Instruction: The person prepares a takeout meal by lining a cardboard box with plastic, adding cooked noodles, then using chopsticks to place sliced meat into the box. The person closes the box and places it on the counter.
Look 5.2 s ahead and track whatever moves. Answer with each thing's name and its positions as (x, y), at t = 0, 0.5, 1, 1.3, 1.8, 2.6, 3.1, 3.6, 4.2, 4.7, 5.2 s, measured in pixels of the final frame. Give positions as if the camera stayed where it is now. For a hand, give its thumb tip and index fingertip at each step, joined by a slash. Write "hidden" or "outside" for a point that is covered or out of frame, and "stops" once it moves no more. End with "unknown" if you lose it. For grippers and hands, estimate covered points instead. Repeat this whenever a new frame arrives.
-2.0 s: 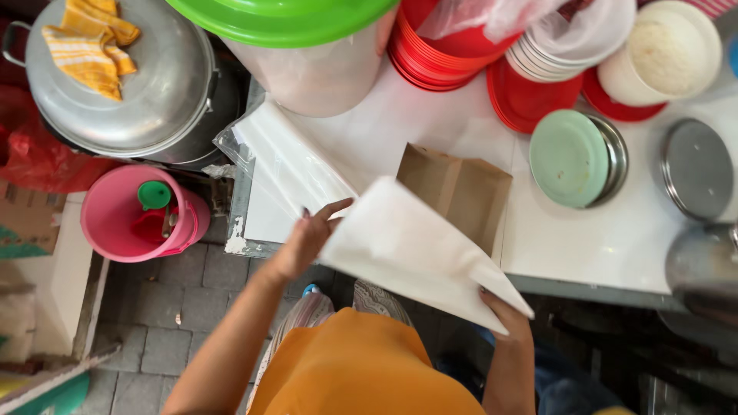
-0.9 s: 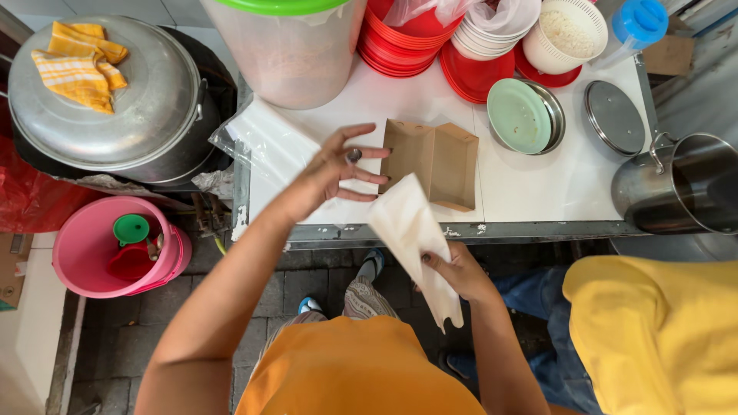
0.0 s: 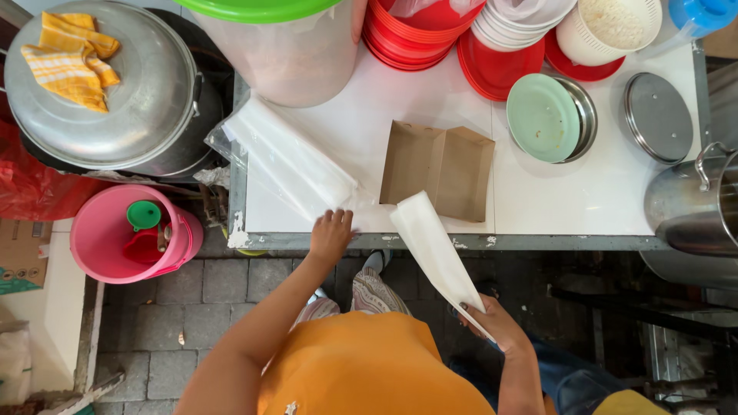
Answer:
folded stack of white plastic sheets: (438, 256) (420, 260) (413, 264) (402, 256) (392, 253) (394, 261) (439, 205) (280, 229) (309, 207) (419, 273) (407, 260)
clear pack of white plastic sheets: (288, 159) (288, 159) (288, 159) (288, 159) (288, 159) (288, 159) (290, 174) (275, 176) (262, 169) (293, 175) (300, 180)
left hand: (348, 230)/(347, 216) (347, 222)/(342, 206) (330, 213)/(337, 204) (325, 211)/(331, 193) (326, 224)/(326, 198) (330, 226)/(316, 200) (332, 218)/(343, 216) (334, 215)/(345, 192) (302, 176)/(319, 159) (340, 226)/(361, 201) (333, 240)/(367, 216)
right hand: (462, 304)/(459, 309) (460, 304)/(456, 304) (451, 296)/(442, 305) (440, 282)/(434, 294) (432, 273)/(428, 286) (437, 282)/(434, 295) (434, 262)/(422, 266) (341, 248)/(331, 211) (360, 231)/(363, 201) (453, 306)/(447, 309) (438, 290)/(437, 296)

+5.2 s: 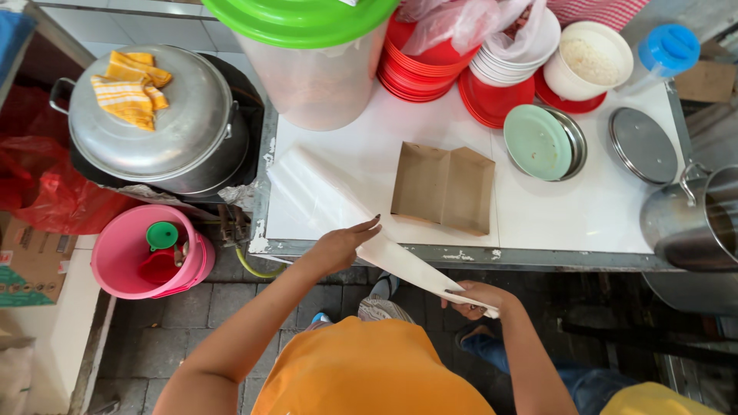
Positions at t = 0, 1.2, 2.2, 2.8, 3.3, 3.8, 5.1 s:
folded stack of white plastic sheets: (415, 270) (316, 137) outside stops
clear pack of white plastic sheets: (317, 194) (291, 171) outside stops
translucent plastic liner sheet: hidden hidden hidden outside outside outside (196, 379)
left hand: (347, 249)/(378, 226) (350, 180)/(339, 97) (241, 328)/(228, 308) outside outside outside (177, 316)/(188, 306)
right hand: (446, 297)/(445, 305) (355, 160)/(363, 130) (212, 7)/outside (93, 356)/(42, 378) outside outside (359, 317)/(353, 312)

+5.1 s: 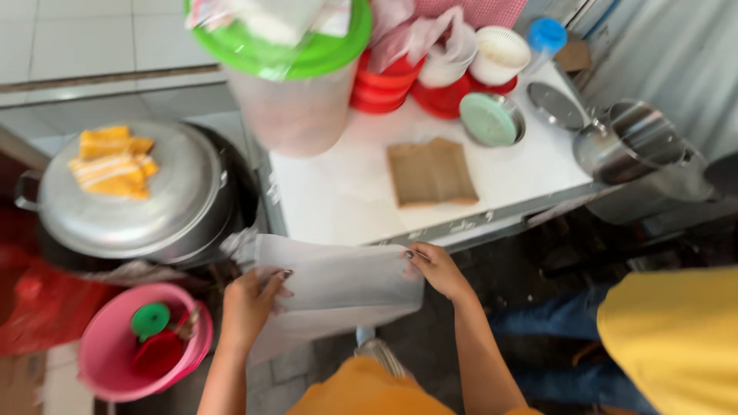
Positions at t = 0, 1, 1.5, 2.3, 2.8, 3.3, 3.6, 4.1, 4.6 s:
translucent plastic liner sheet: (337, 288) (413, 175) (410, 170) (423, 177) (424, 160) hidden hidden hidden hidden
brown cardboard takeout box: (431, 173) (431, 173) (431, 173) (410, 168) (419, 161) hidden hidden hidden hidden
left hand: (284, 278)/(286, 273) (386, 156)/(383, 157) (358, 187)/(355, 194) (400, 207)/(395, 213) (316, 256)/(314, 258) outside outside outside outside
right hand: (411, 253)/(404, 253) (426, 212)/(426, 217) (444, 173)/(441, 174) (443, 190)/(452, 198) (386, 170)/(384, 139) (346, 370)/(328, 369) (330, 395)/(331, 395) outside outside

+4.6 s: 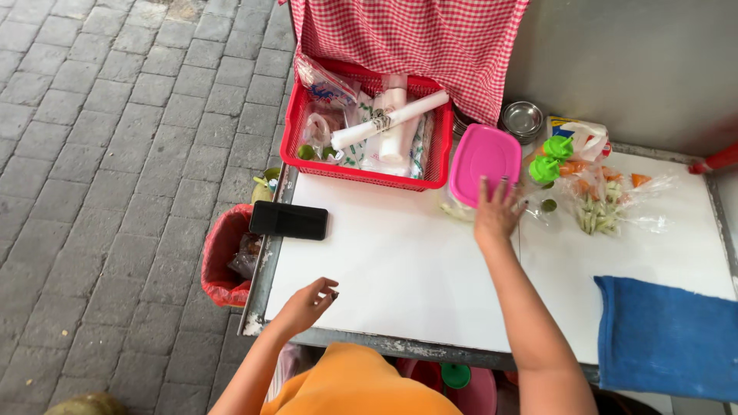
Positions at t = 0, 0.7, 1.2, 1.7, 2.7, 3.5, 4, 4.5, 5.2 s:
pink container lid: (484, 166) (428, 205) (461, 148) (515, 206) (531, 235) stops
clear tub of sliced cucumber: (473, 194) (428, 229) (409, 208) (436, 197) stops
metal spoon: hidden hidden (410, 201) (410, 201) (410, 201) (410, 201) (410, 201) (410, 201) (414, 218)
small clear plastic bag: hidden hidden hidden hidden (546, 129) (493, 192) (459, 198) (409, 226) (350, 227)
left hand: (332, 297)/(335, 286) (366, 286)/(371, 268) (393, 248)/(368, 222) (344, 216)/(332, 196) (340, 205)/(342, 189) (462, 189)/(468, 189) (442, 202)/(427, 207) (394, 223)/(392, 226) (342, 235)/(344, 227)
right hand: (483, 202)/(484, 173) (464, 264)/(454, 231) (511, 212)/(514, 198) (537, 218)/(567, 213) (534, 141)/(536, 139) (598, 176)/(591, 173) (508, 216)/(529, 209) (433, 228)/(427, 225) (437, 202)/(431, 201)

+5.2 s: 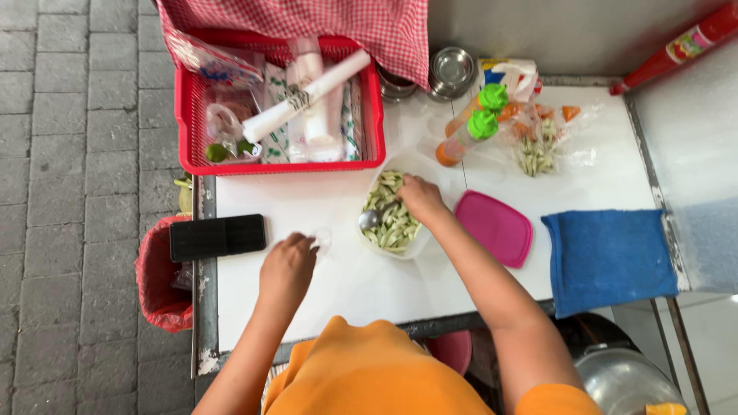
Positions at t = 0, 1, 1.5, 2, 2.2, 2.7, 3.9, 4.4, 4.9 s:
metal spoon: (382, 212) (398, 223) (396, 217) (428, 199) (450, 187) hidden (399, 199) (396, 176) (413, 188)
small clear plastic bag: (319, 242) (347, 242) (346, 239) (374, 179) (392, 178) (396, 167) (362, 176) (362, 171) (370, 165)
left hand: (311, 252)/(313, 242) (346, 263)/(346, 254) (346, 250)/(347, 250) (359, 184)/(368, 179) (380, 178)/(384, 176) (406, 165)/(411, 145) (365, 181)/(359, 162) (362, 179)/(359, 158) (372, 169)/(370, 151)
right hand: (405, 195)/(398, 193) (408, 195)/(407, 201) (409, 199)/(403, 207) (460, 189)/(451, 192) (493, 181)/(481, 183) (416, 171)/(416, 161) (432, 182)/(423, 185) (407, 164)/(399, 170) (447, 171)/(439, 175)

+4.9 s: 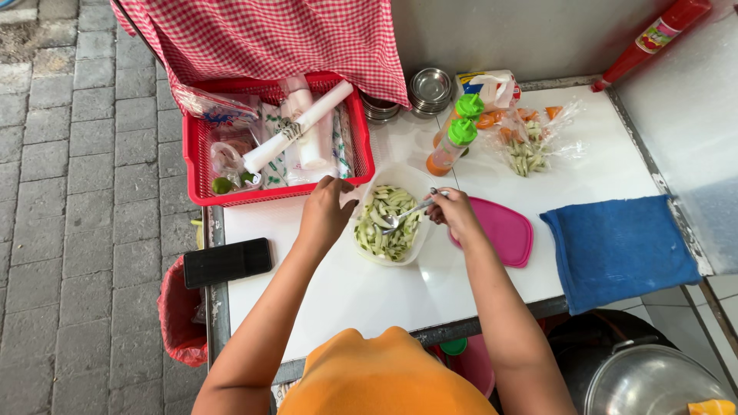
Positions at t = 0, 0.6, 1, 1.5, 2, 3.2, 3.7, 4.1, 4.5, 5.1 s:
pink container lid: (494, 232) (494, 232) (494, 232) (494, 232) (494, 232) (494, 232) (494, 232) (500, 231) (446, 180) (395, 216)
clear tub of sliced cucumber: (391, 217) (391, 217) (391, 217) (391, 217) (391, 217) (391, 217) (391, 217) (391, 217) (391, 217) (398, 233)
metal spoon: (406, 214) (403, 191) (379, 178) (396, 202) (406, 207) (387, 179) (398, 215) (400, 222) (400, 222) hidden
small clear plastic bag: (351, 201) (356, 199) (342, 200) (336, 194) (338, 198) (342, 204) (348, 213) (320, 261) (334, 282) (367, 279)
left hand: (353, 204)/(348, 188) (352, 206)/(359, 182) (341, 201)/(338, 175) (319, 192)/(335, 180) (327, 192)/(339, 178) (339, 198)/(340, 176) (333, 205)/(347, 187) (311, 244)/(322, 254) (334, 247)/(343, 257) (369, 249)/(359, 259)
right hand: (434, 193)/(427, 198) (425, 157)/(422, 165) (379, 163)/(383, 162) (399, 191)/(394, 199) (418, 197)/(410, 204) (401, 161)/(401, 161) (412, 215)/(406, 200) (492, 208)/(491, 202) (475, 211)/(472, 199) (446, 236)/(426, 225)

